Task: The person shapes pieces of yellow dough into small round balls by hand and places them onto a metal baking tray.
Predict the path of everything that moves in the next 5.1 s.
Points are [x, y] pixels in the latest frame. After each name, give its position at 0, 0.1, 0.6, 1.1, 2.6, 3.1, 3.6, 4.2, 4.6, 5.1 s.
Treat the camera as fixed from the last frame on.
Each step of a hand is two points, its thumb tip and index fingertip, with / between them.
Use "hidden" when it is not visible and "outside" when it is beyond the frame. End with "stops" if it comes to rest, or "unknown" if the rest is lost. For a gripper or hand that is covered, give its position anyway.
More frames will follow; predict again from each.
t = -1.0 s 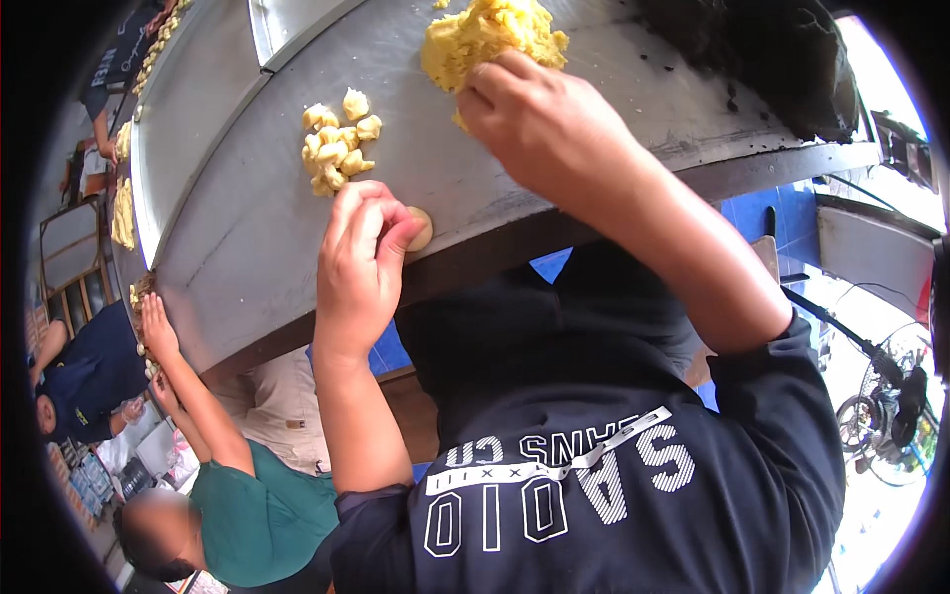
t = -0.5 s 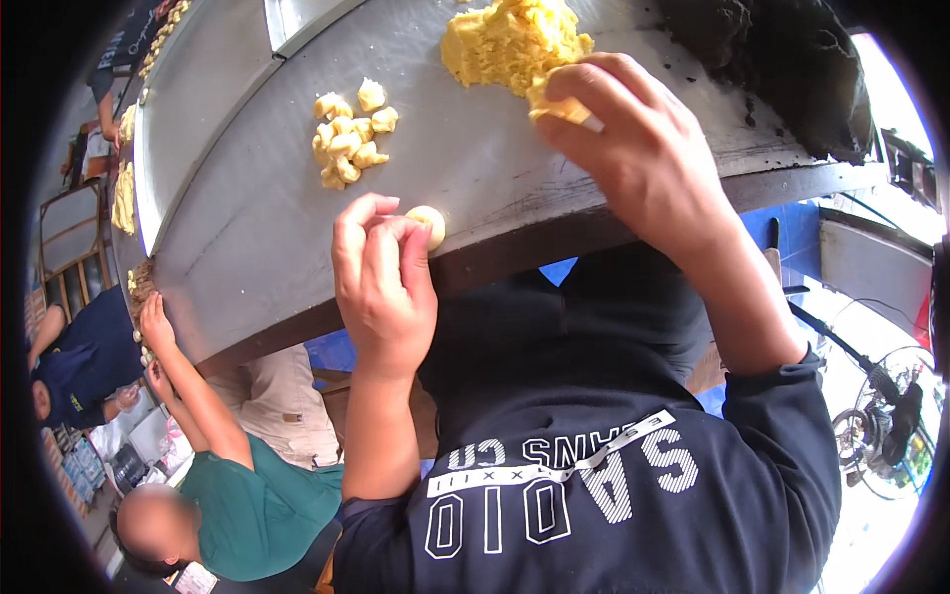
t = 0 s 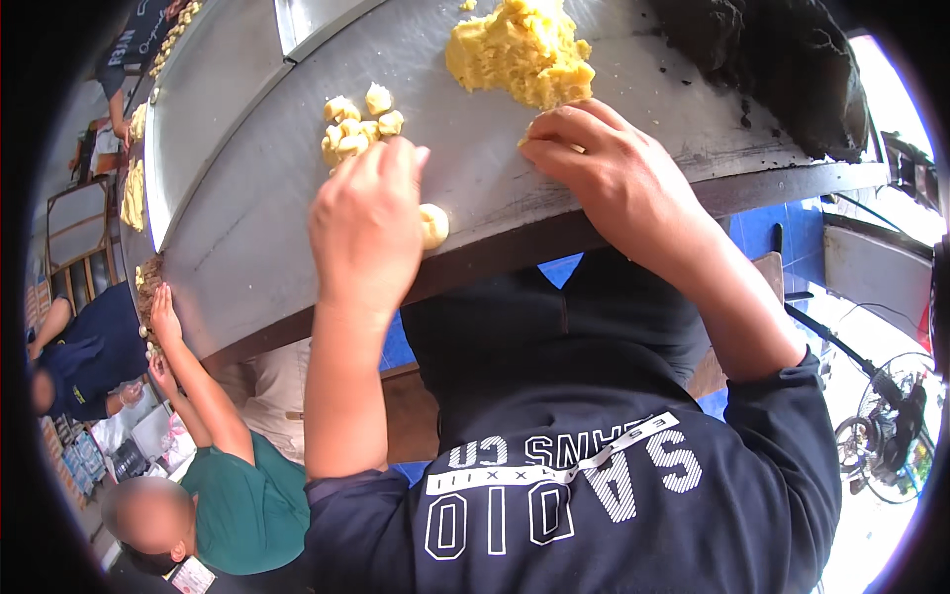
round pale dough ball: [430, 226] [441, 225] outside outside hidden hidden hidden hidden hidden hidden
pale dough piece: hidden hidden hidden [407, 202] hidden hidden [428, 205] [424, 201] [443, 225] [451, 203]
small lump of yellow filling: [534, 143] [524, 89] [533, 145] [628, 84] [583, 129] [567, 141] [549, 155] [443, 204] [448, 227] [452, 200]
left hand: [422, 159]/[404, 173] [435, 167]/[419, 180] [335, 77]/[323, 75] [411, 215]/[398, 186] [499, 98]/[476, 104] [470, 109]/[460, 131] [407, 199]/[396, 201] [460, 208]/[453, 179] [513, 247]/[466, 210] [417, 204]/[475, 183]
right hand: [564, 174]/[553, 158] [550, 169]/[527, 142] [537, 174]/[539, 163] [660, 96]/[640, 81] [580, 155]/[583, 138] [565, 136]/[575, 130] [589, 168]/[564, 140] [479, 218]/[469, 194] [492, 246]/[466, 209] [605, 134]/[596, 121]

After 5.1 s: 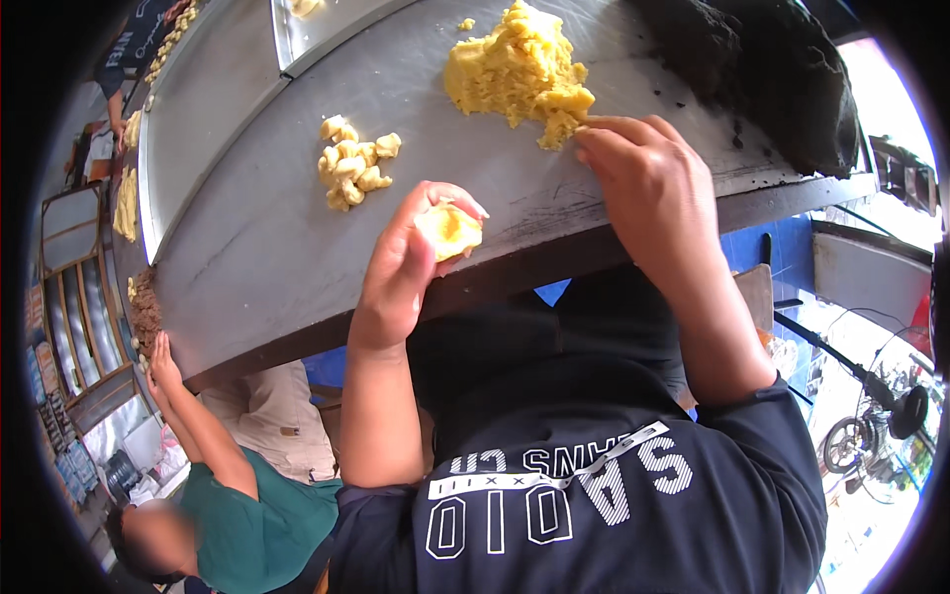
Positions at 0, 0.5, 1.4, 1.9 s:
pale dough piece: [448, 232] [441, 226] [472, 268] [454, 264]
small lump of yellow filling: [450, 229] [444, 226] [475, 268] [455, 264]
left hand: [417, 236]/[471, 209] [433, 205]/[463, 209] [534, 305]/[492, 257] [525, 273]/[476, 262]
right hand: [599, 159]/[590, 145] [574, 171]/[562, 160] [515, 265]/[516, 245] [556, 125]/[541, 96]

